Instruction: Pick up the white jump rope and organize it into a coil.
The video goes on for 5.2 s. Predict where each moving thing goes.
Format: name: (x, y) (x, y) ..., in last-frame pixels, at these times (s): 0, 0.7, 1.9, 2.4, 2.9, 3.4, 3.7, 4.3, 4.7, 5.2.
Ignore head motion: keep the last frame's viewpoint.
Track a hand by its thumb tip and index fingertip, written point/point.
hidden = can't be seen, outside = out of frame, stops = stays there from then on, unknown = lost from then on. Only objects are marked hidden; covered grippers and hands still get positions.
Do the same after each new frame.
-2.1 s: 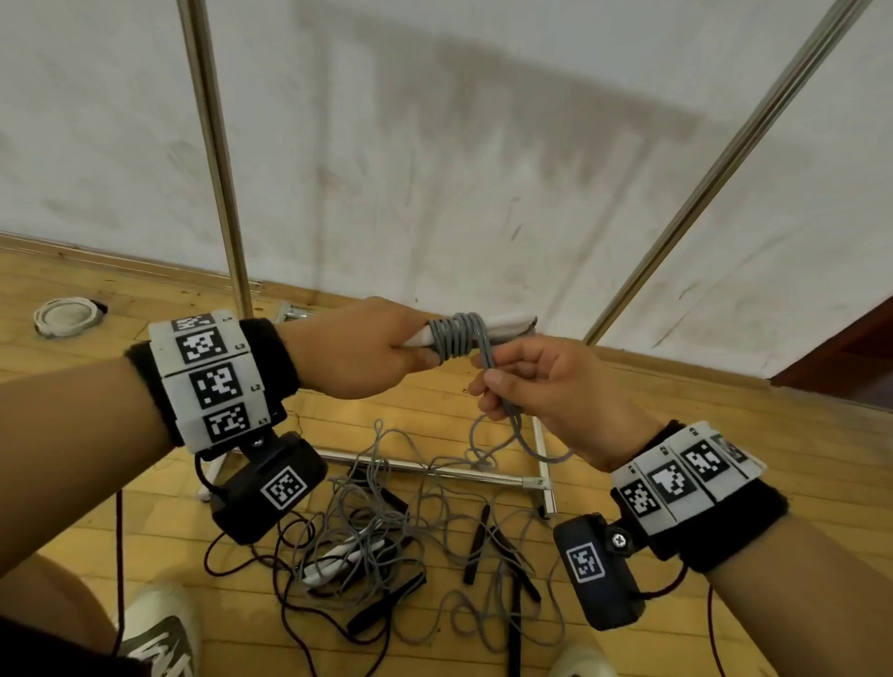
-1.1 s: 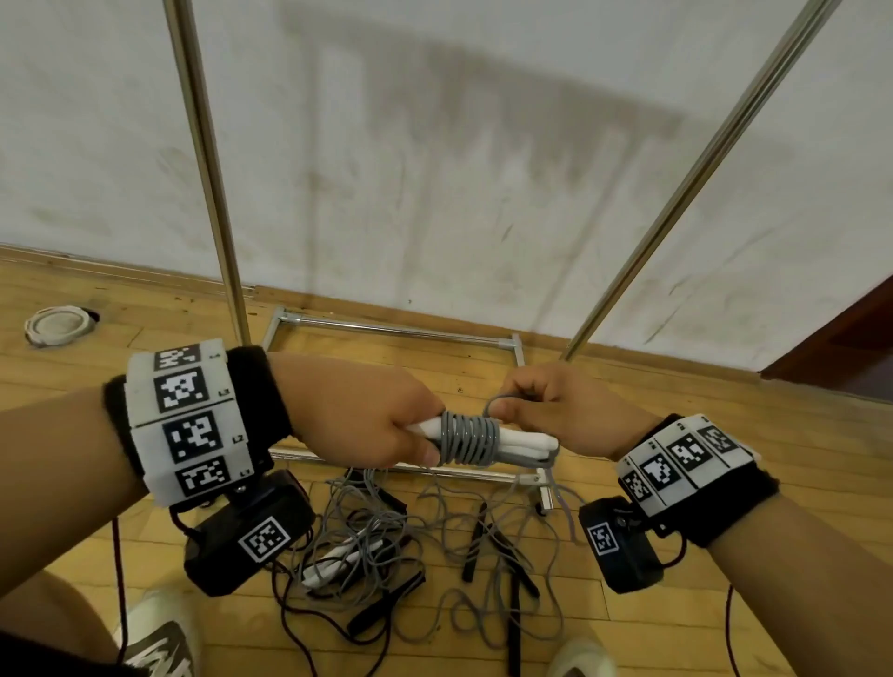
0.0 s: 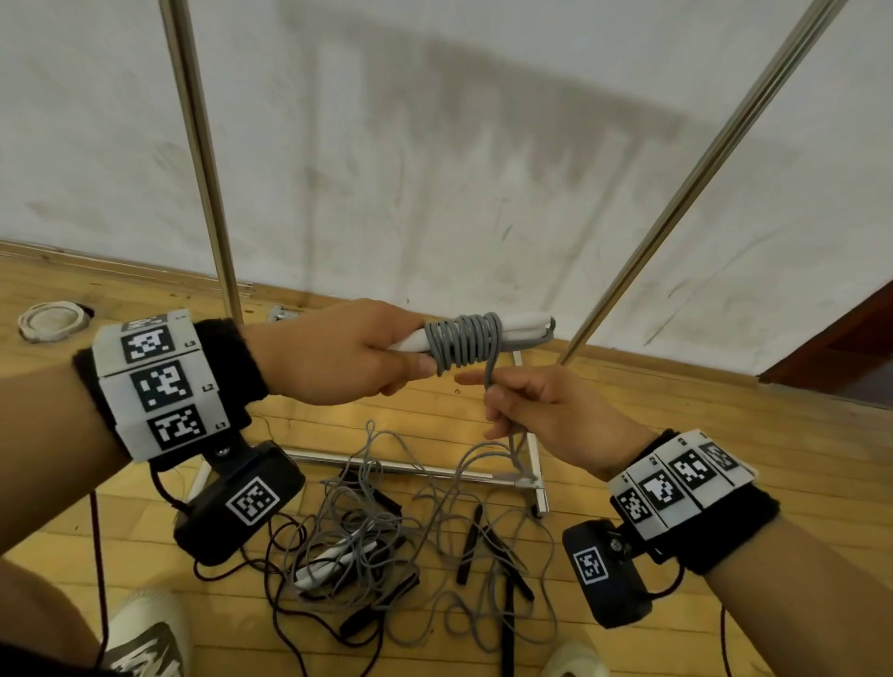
white-handled jump rope with gray cord: (465, 339) (454, 438) (461, 347) (463, 405) (436, 409) (454, 331) (457, 316) (452, 302) (459, 403) (439, 378)
left hand: (437, 364)/(426, 369) (423, 448)/(396, 449) (432, 367)/(430, 383) (423, 421)/(393, 433) (407, 424)/(382, 430) (424, 356)/(404, 367) (425, 342)/(403, 359) (413, 331)/(397, 351) (414, 419)/(391, 431) (407, 395)/(376, 401)
right hand: (488, 392)/(485, 420) (491, 370)/(509, 410) (497, 412)/(476, 419) (483, 420)/(490, 446) (493, 356)/(498, 393) (493, 356)/(489, 360) (497, 341)/(475, 370) (473, 368)/(445, 387) (491, 401)/(500, 410) (478, 358)/(485, 381)

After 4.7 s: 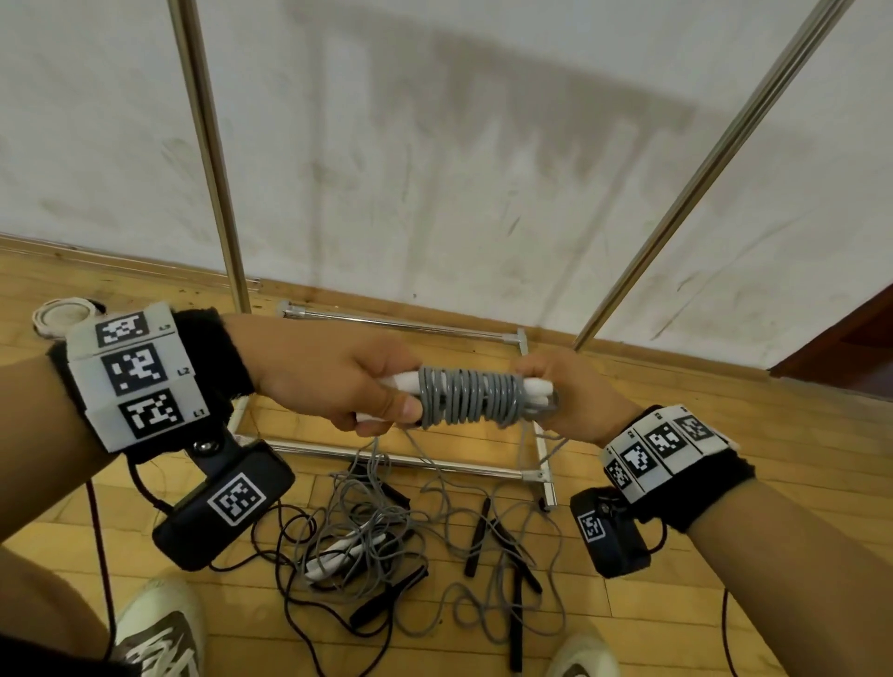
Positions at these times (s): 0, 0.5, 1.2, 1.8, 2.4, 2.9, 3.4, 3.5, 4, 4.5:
white-handled jump rope with gray cord: (469, 396) (448, 372) (433, 291) (412, 260) (412, 233) (486, 337) (461, 426) (452, 407) (451, 314) (460, 304)
left hand: (424, 412)/(401, 423) (416, 389)/(386, 395) (407, 314)/(381, 333) (393, 288)/(371, 311) (393, 262)/(383, 287) (449, 359)/(444, 377) (425, 439)/(397, 444) (420, 422)/(392, 429) (427, 344)/(408, 357) (434, 333)/(412, 351)
right hand: (499, 394)/(509, 404) (487, 352)/(494, 374) (475, 340)/(467, 364) (477, 395)/(452, 388) (475, 337)/(434, 364) (482, 374)/(466, 382) (501, 342)/(514, 358) (504, 332)/(512, 354) (475, 355)/(475, 335) (474, 353)/(462, 349)

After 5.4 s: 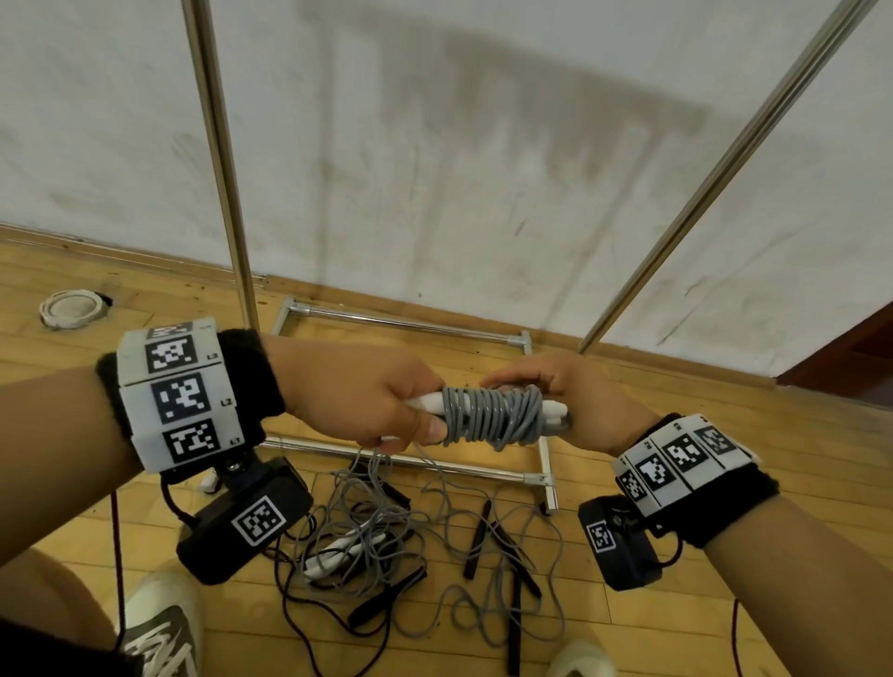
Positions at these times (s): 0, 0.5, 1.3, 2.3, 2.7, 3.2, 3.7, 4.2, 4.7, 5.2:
white-handled jump rope with gray cord: (488, 415) (469, 396) (488, 312) (438, 365) (435, 356) (447, 360) (445, 381) (442, 364) (451, 365) (442, 378)
left hand: (446, 427)/(419, 438) (438, 409)/(408, 418) (463, 342)/(452, 370) (475, 356)/(460, 343) (475, 350)/(463, 348) (471, 358)/(451, 361) (469, 393)/(445, 369) (477, 383)/(454, 371) (483, 371)/(450, 375) (481, 330)/(465, 364)
right hand: (498, 410)/(478, 389) (491, 353)/(502, 366) (504, 342)/(501, 329) (459, 401)/(444, 367) (479, 375)/(479, 362) (483, 363)/(498, 346) (470, 388)/(470, 374) (474, 373)/(477, 349) (480, 351)/(473, 352) (493, 316)/(489, 321)

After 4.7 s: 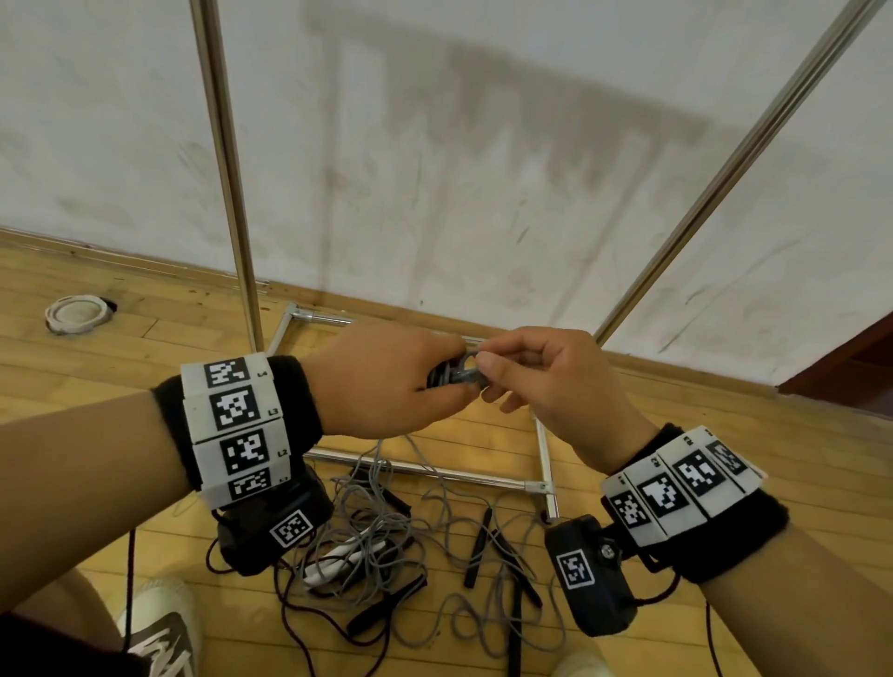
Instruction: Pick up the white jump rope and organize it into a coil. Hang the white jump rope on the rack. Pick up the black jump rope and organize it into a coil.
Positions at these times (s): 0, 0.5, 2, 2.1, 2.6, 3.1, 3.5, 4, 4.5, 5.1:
white-handled jump rope with gray cord: (452, 373) (443, 389) (462, 215) (447, 172) outside outside outside stops
left hand: (483, 379)/(451, 383) (482, 338)/(465, 372) outside outside unknown
right hand: (480, 359)/(474, 360) (493, 325)/(490, 329) (538, 13)/outside outside unknown

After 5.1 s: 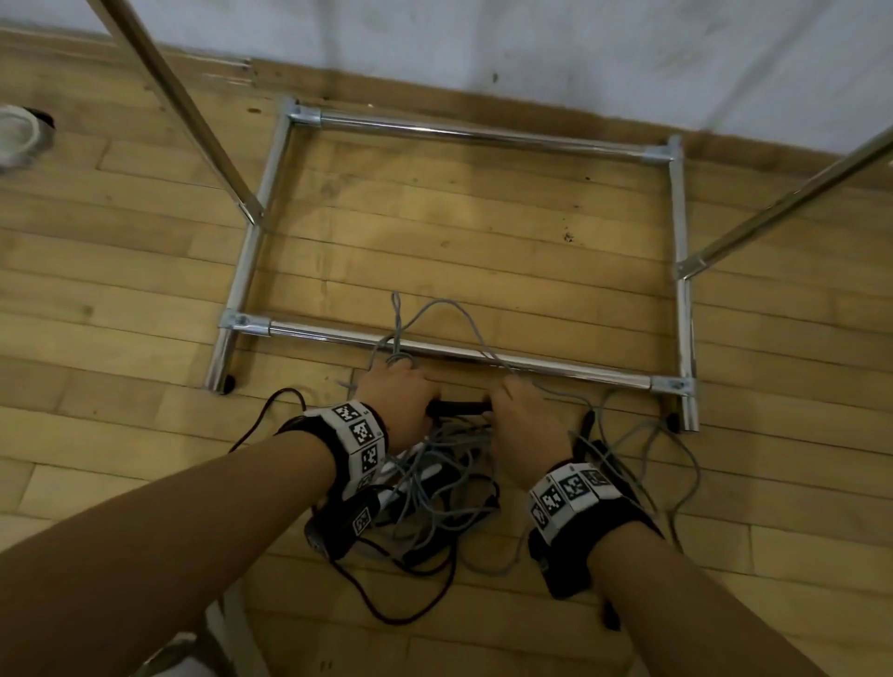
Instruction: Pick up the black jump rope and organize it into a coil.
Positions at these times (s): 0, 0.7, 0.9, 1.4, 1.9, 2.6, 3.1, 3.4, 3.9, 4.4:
black jump rope: (458, 409) (631, 599) hidden hidden hidden hidden hidden hidden hidden hidden
left hand: (436, 414)/(432, 404) (538, 416)/(490, 423) (563, 413)/(533, 333) (628, 291)/(596, 457) (268, 254)/(276, 380) unknown
right hand: (488, 418)/(487, 412) (531, 333)/(543, 364) (659, 302)/(651, 301) unknown

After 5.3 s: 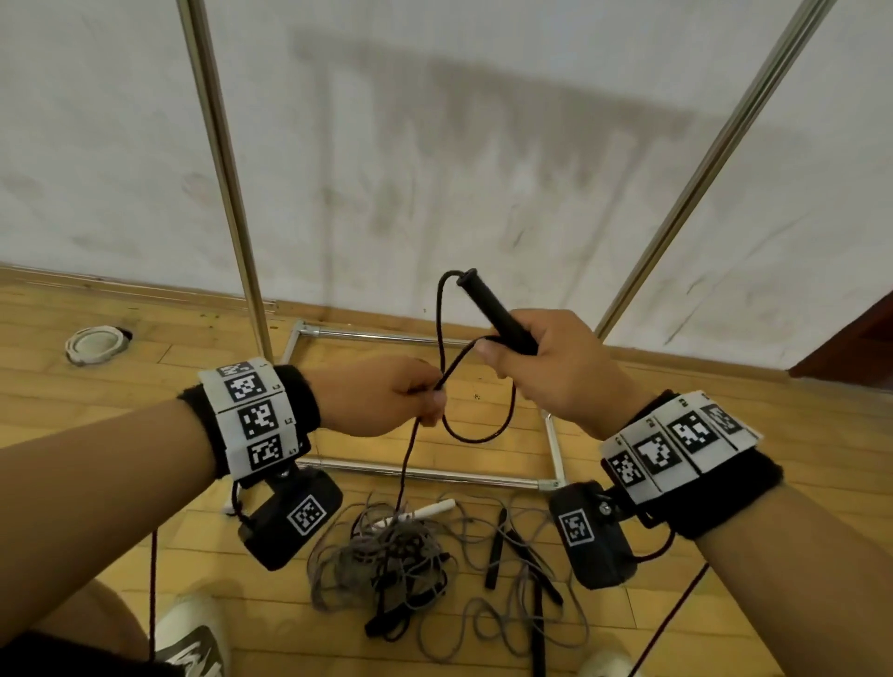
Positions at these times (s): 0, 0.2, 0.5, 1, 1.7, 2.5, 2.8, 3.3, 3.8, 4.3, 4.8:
black jump rope: (494, 311) (550, 273) (551, 296) (491, 322) (549, 294) (473, 333) (457, 332) (552, 286) (480, 337) (526, 272) (562, 278)
white-handled jump rope with gray cord: (398, 528) (401, 530) (377, 533) (371, 529) (367, 527) (371, 531) (368, 518) (365, 518) (372, 490) (392, 471) (393, 476)
left hand: (445, 395)/(438, 420) (421, 422)/(421, 444) (414, 408)/(401, 436) (453, 344)/(449, 374) (407, 410)/(398, 438) (441, 360)/(438, 393) (428, 416)/(424, 435) (408, 409)/(403, 433) (442, 364)/(445, 388) (402, 409)/(401, 417) (403, 408)/(399, 415)
right hand: (477, 340)/(493, 356) (522, 295)/(534, 317) (544, 321)/(539, 320) (471, 347)/(481, 368) (534, 325)/(542, 331) (457, 361)/(466, 376) (439, 362)/(460, 373) (533, 315)/(541, 315) (462, 366)/(471, 381) (493, 292)/(501, 313) (549, 315)/(544, 302)

